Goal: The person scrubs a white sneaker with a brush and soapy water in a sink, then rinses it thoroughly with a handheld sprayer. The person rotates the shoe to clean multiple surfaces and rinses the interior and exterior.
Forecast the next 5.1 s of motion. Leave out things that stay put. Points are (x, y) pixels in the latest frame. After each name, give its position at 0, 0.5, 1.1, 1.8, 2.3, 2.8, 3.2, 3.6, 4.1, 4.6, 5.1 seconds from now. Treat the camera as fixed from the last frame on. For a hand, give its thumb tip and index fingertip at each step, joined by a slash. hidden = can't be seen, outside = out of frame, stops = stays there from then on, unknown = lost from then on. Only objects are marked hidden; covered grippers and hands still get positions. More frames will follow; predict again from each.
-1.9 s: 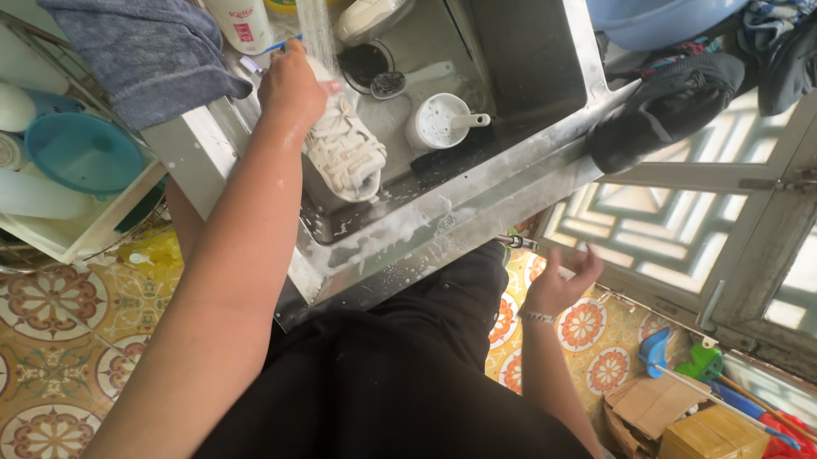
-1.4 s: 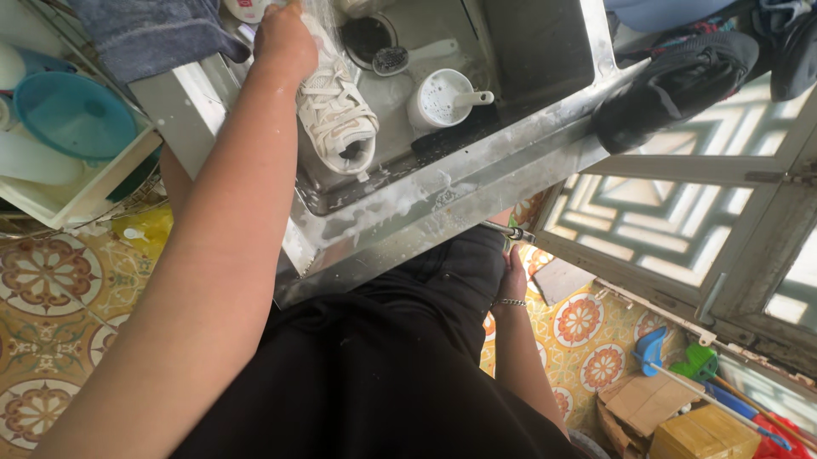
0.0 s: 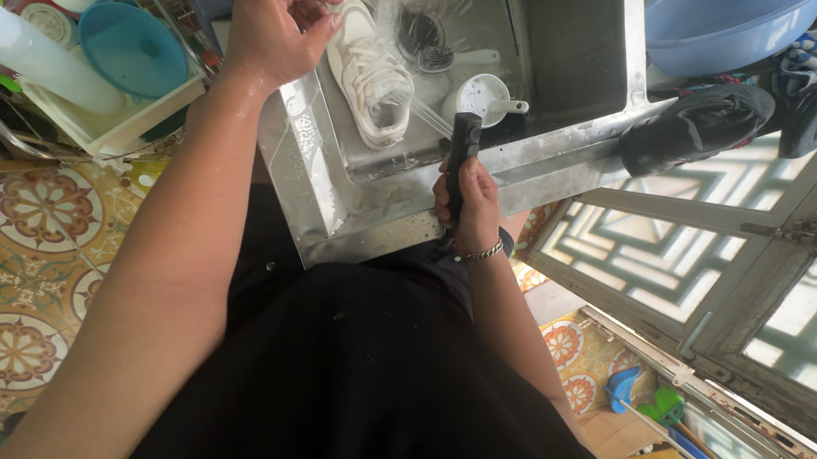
left hand: (332, 21)/(326, 10) (324, 9)/(324, 1) stops

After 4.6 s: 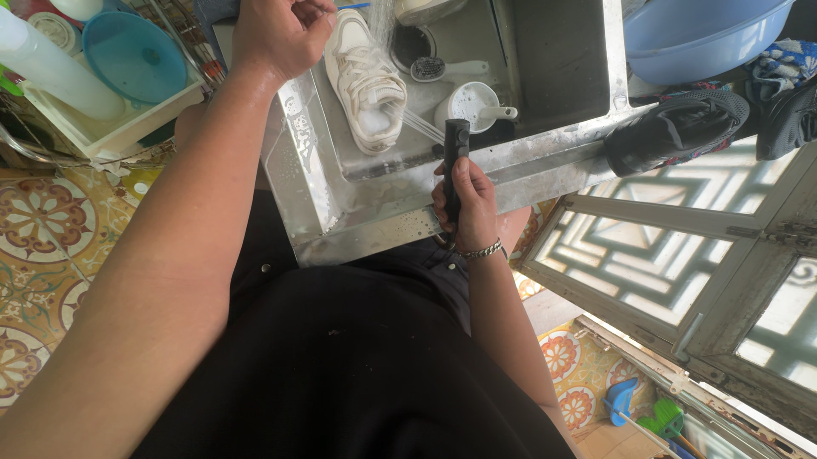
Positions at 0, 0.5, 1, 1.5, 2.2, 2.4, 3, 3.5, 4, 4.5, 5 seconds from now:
left hand: (323, 18)/(328, 11) (325, 18)/(329, 11) (325, 18)/(329, 11) (326, 19)/(329, 11) (326, 21)/(329, 11) (326, 21)/(329, 11) (326, 22)/(331, 14) (332, 24)/(334, 20) (389, 141)/(385, 132) (384, 151)/(377, 137) (396, 150)/(375, 129)

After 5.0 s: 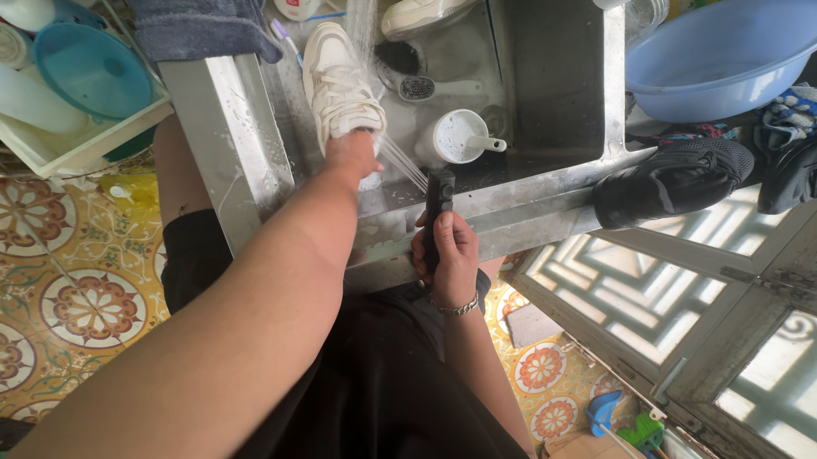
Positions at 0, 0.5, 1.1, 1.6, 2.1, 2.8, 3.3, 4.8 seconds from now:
white sneaker: (341, 93) (338, 97) (336, 93) (340, 110) (353, 109) (358, 118) (343, 119) (326, 89)
black handheld sprayer: (438, 218) (438, 218) (442, 215) (434, 211) (437, 214) (454, 206) (443, 210) (406, 208)
left hand: (382, 168)/(361, 145) (387, 163)/(362, 128) (378, 168)/(350, 136) (334, 60)/(328, 29) (354, 59)/(329, 16) (375, 93)/(365, 46) (356, 94)/(336, 45) (299, 25)/(248, 1)
right hand: (448, 213)/(423, 224) (450, 211)/(425, 225) (454, 208)/(426, 223) (445, 210)/(422, 223) (448, 212)/(425, 225) (471, 202)/(431, 212) (455, 206)/(426, 223) (401, 185)/(411, 234)

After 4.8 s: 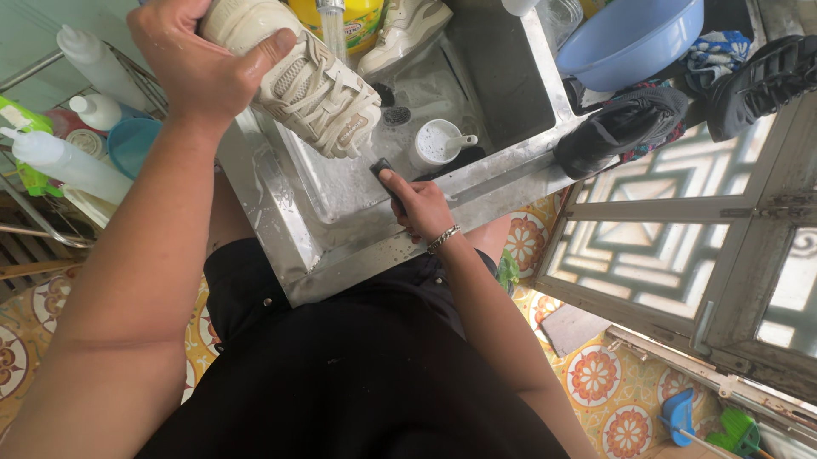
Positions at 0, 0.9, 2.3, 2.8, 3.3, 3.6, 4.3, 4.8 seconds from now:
white sneaker: (304, 83) (302, 85) (292, 98) (290, 99) (293, 101) (293, 100) (297, 100) (307, 100)
black handheld sprayer: (393, 191) (394, 188) (383, 188) (383, 189) (386, 187) (381, 190) (388, 187) (415, 193)
left hand: (278, 44)/(240, 33) (271, 40)/(236, 13) (260, 29)/(234, 15) (261, 36)/(237, 20) (267, 38)/(246, 20) (268, 38)/(245, 16) (275, 35)/(243, 12) (281, 37)/(250, 23)
right hand: (385, 171)/(403, 214) (385, 169)/(404, 213) (371, 180)/(393, 219) (374, 180)/(395, 218) (376, 178)/(396, 217) (377, 178)/(396, 217) (377, 177)/(398, 217) (421, 173)/(411, 207)

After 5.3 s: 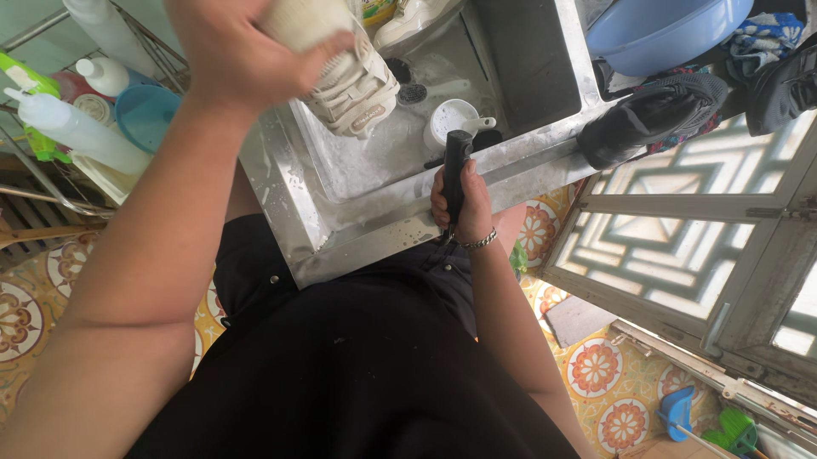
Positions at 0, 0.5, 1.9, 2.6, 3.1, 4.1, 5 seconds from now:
white sneaker: (342, 70) (292, 78) (273, 127) stops
black handheld sprayer: (456, 175) (463, 174) (430, 154) (426, 150) (414, 144) (405, 129) (394, 131)
left hand: (342, 54)/(309, 8) (232, 32)/(201, 27) (203, 121)/(187, 108) (207, 124)/(190, 110) (205, 125)/(189, 112) (202, 125)/(198, 119) (202, 123)/(197, 119)
right hand: (477, 162)/(441, 186) (489, 171)/(443, 183) (461, 140)/(416, 170) (458, 138)/(413, 168) (448, 126)/(403, 156) (438, 113)/(394, 144) (427, 110)/(383, 146)

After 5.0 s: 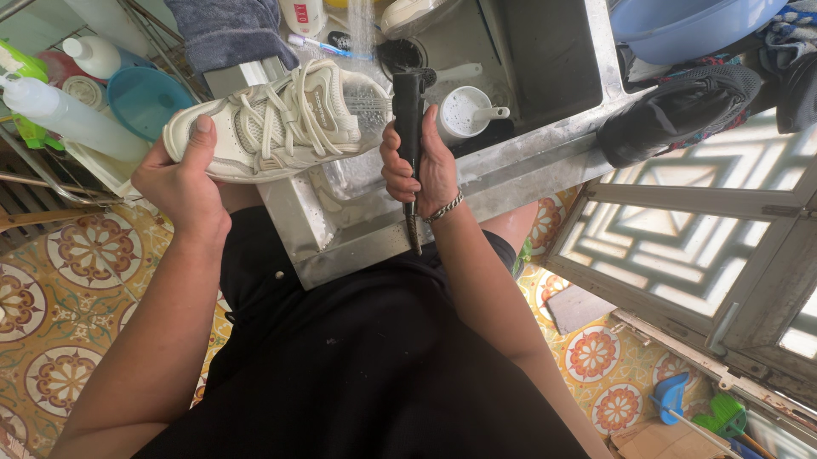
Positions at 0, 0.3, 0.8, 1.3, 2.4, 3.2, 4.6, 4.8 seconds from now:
black handheld sprayer: (407, 129) (405, 129) hidden hidden (401, 144) (410, 147) (418, 140) (404, 139)
left hand: (206, 120)/(200, 114) (205, 121)/(199, 115) (206, 122)/(202, 115) (205, 122)/(201, 115) (206, 121)/(200, 112) (210, 125)/(203, 104) (220, 133)/(207, 110) (219, 133)/(202, 109)

